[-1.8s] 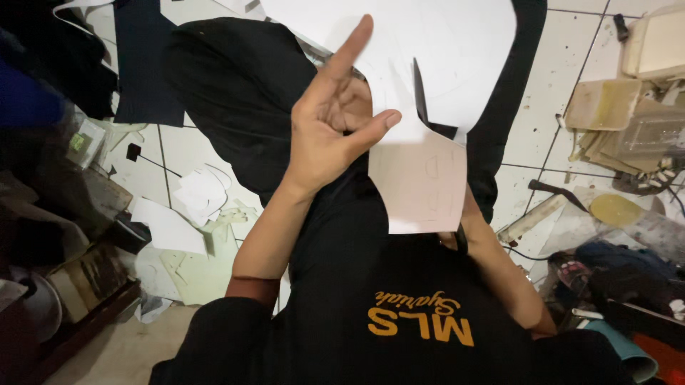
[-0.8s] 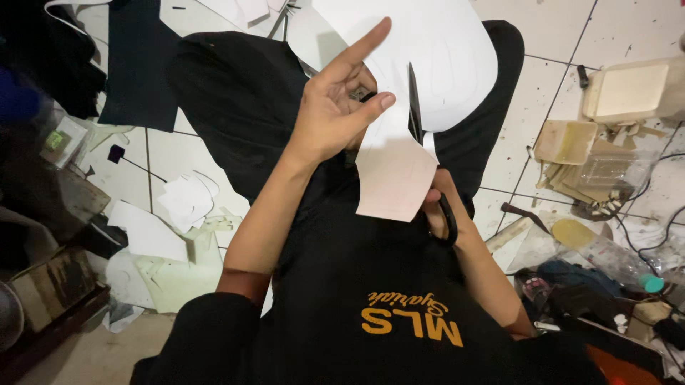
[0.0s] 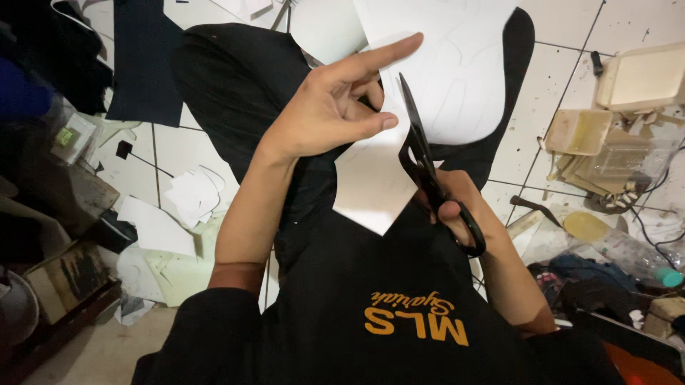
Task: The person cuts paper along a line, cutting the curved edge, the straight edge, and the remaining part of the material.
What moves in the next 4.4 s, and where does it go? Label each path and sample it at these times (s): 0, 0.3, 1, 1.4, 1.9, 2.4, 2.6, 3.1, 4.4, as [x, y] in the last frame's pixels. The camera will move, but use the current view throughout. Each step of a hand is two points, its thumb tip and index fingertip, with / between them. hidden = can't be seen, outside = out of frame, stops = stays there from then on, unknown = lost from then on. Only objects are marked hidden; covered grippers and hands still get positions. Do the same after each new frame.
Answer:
black scissors: [426, 166] [428, 167] [434, 157] [437, 160] [435, 171] [431, 177] [430, 176] [434, 182] [442, 166]
white paper pattern sheet: [417, 91] [418, 76] [404, 86] [401, 86] [394, 99] [402, 104] stops
left hand: [398, 126]/[412, 53] [398, 117]/[397, 38] [397, 108]/[385, 68] [401, 126]/[389, 80] [399, 140]/[382, 82] [407, 143]/[395, 67] [404, 144]/[394, 64] [404, 149]/[411, 61] [400, 133]/[389, 71]
right hand: [461, 214]/[435, 214] [462, 211]/[432, 221] [463, 198]/[407, 194] [451, 214]/[393, 174] [447, 231]/[401, 194] [450, 239]/[397, 192] [446, 235]/[392, 185] [464, 246]/[433, 225] [479, 221]/[430, 220]

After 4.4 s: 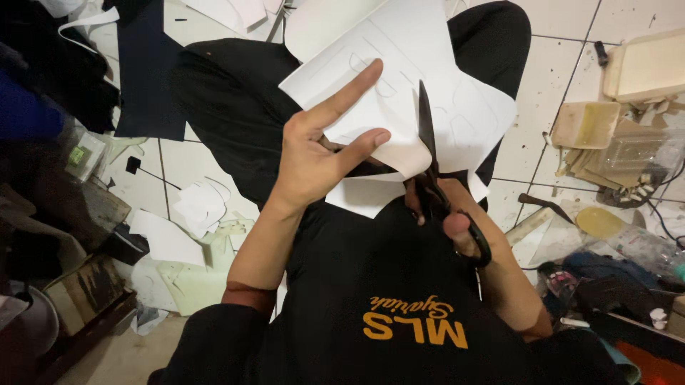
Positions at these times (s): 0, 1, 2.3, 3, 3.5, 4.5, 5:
black scissors: [432, 171] [433, 125] [410, 161] [408, 164] [401, 183] [453, 91] [537, 82]
white paper pattern sheet: [391, 107] [385, 95] [367, 114] [334, 163] [339, 174] [399, 85] [374, 65]
left hand: [387, 140]/[373, 78] [394, 143]/[369, 88] [358, 142]/[359, 86] [312, 177]/[356, 154] [319, 184]/[373, 163] [408, 126]/[413, 90] [391, 75]/[366, 27]
right hand: [468, 228]/[425, 225] [430, 211]/[399, 213] [417, 223]/[407, 212] [424, 230]/[399, 202] [420, 238]/[401, 213] [393, 145]/[425, 123] [507, 91]/[496, 100]

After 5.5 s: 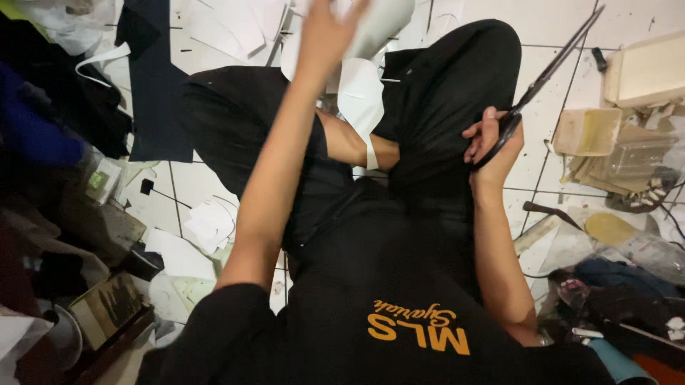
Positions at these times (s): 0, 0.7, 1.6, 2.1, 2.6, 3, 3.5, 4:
black scissors: [516, 113] [443, 143] [411, 147] [459, 119] [409, 167] [400, 167] [407, 171] [408, 176]
white paper piece with curved outline: [361, 98] [303, 81] [360, 114] [371, 99] [322, 94] [334, 96] [340, 99] [343, 95]
left hand: [369, 4]/outside [303, 104]/[298, 59] [366, 133]/[366, 104] [344, 117]/[309, 79] [365, 123]/[336, 71] [375, 131]/[354, 79] [386, 144]/[367, 93] [385, 154]/[368, 104]
right hand: [491, 115]/[491, 126] [436, 177]/[417, 181] [403, 182]/[404, 194] [392, 144]/[411, 140] [410, 229]/[390, 192] [402, 225]/[385, 195] [411, 233]/[395, 204] [407, 233]/[401, 212]

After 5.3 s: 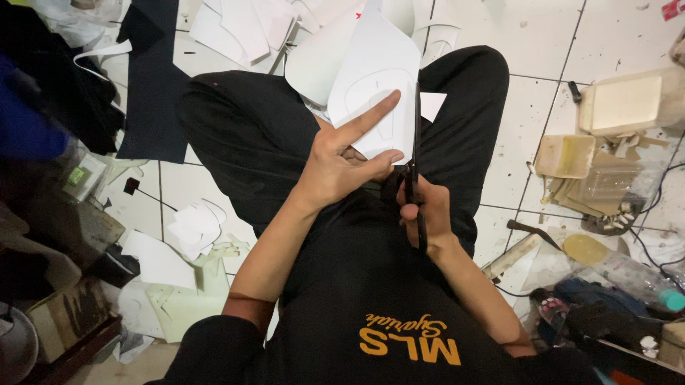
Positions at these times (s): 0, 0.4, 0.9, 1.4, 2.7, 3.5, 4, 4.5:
black scissors: [415, 171] [422, 162] [420, 162] [422, 156] [411, 135] [408, 147] stops
white paper piece with curved outline: [377, 98] [388, 114] [391, 111] [391, 124] [376, 93] [366, 94] [359, 94] [360, 105]
left hand: [399, 165]/[394, 105] [404, 182]/[406, 120] [384, 121]/[377, 113] [394, 132]/[376, 148] [382, 107]/[355, 104] [369, 118]/[362, 97] [367, 113]/[364, 101] [369, 126]/[366, 116]
right hand: [408, 224]/[402, 210] [410, 222]/[403, 194] [408, 225]/[403, 205] [421, 215]/[396, 189] [405, 183]/[383, 176] [408, 196]/[396, 196] [407, 196]/[402, 203] [412, 190]/[401, 199]

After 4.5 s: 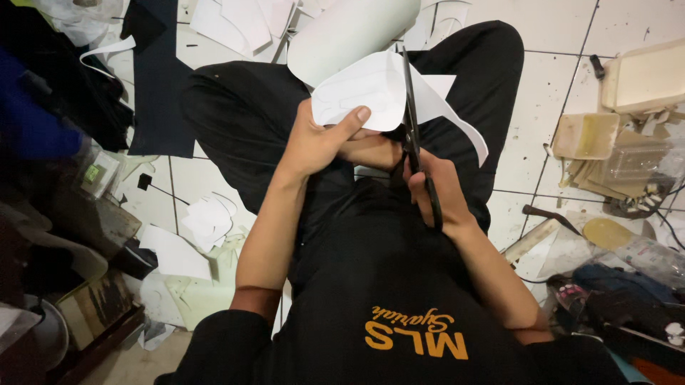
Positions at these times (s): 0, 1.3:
white paper piece with curved outline: [362, 92] [359, 73]
left hand: [372, 114]/[369, 103] [389, 106]/[365, 57]
right hand: [418, 179]/[408, 188] [420, 197]/[403, 196]

